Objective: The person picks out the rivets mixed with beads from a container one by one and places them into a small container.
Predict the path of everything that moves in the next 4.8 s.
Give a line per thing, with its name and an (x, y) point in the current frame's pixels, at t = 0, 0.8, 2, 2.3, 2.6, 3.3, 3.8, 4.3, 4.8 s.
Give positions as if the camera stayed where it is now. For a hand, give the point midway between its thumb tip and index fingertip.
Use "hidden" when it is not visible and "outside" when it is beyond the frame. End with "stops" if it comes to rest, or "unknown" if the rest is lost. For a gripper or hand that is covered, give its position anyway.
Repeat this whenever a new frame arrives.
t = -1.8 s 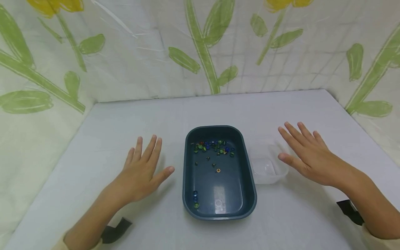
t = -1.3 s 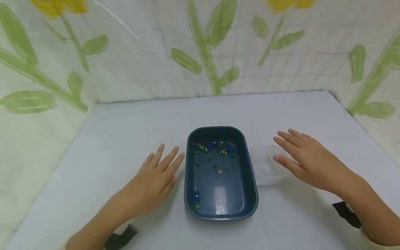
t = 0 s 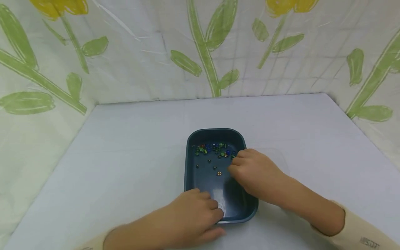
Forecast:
right hand: (235, 174) (225, 174) (221, 181) (222, 183) (221, 184) (221, 187) (222, 188) (224, 187) (227, 184)

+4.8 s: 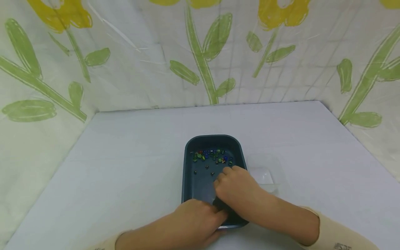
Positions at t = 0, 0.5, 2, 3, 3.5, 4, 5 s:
right hand: (224, 188) (225, 189) (241, 185) (256, 177) (267, 171) (274, 165) (283, 157)

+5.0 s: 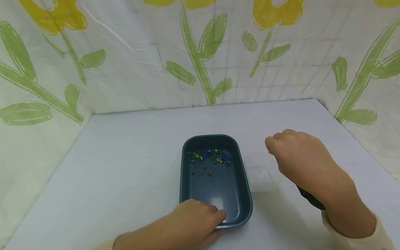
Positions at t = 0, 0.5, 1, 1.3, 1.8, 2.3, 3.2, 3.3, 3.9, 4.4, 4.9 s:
right hand: (279, 155) (280, 154) (282, 152) (282, 152) (282, 152) (276, 153) (279, 153) (278, 153) (275, 153) (269, 156) (248, 158)

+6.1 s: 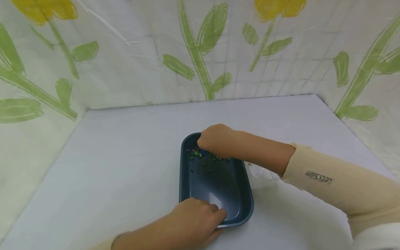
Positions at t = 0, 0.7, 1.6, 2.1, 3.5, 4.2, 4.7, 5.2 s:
right hand: (209, 150) (200, 154) (199, 154) (199, 156) stops

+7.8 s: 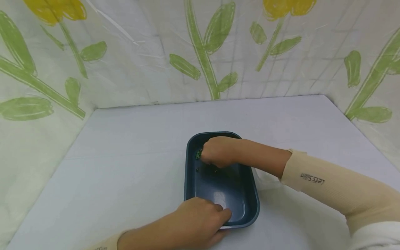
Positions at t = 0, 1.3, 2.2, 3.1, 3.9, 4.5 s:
right hand: (211, 160) (218, 167) (227, 165) (235, 165) (243, 162) (249, 162)

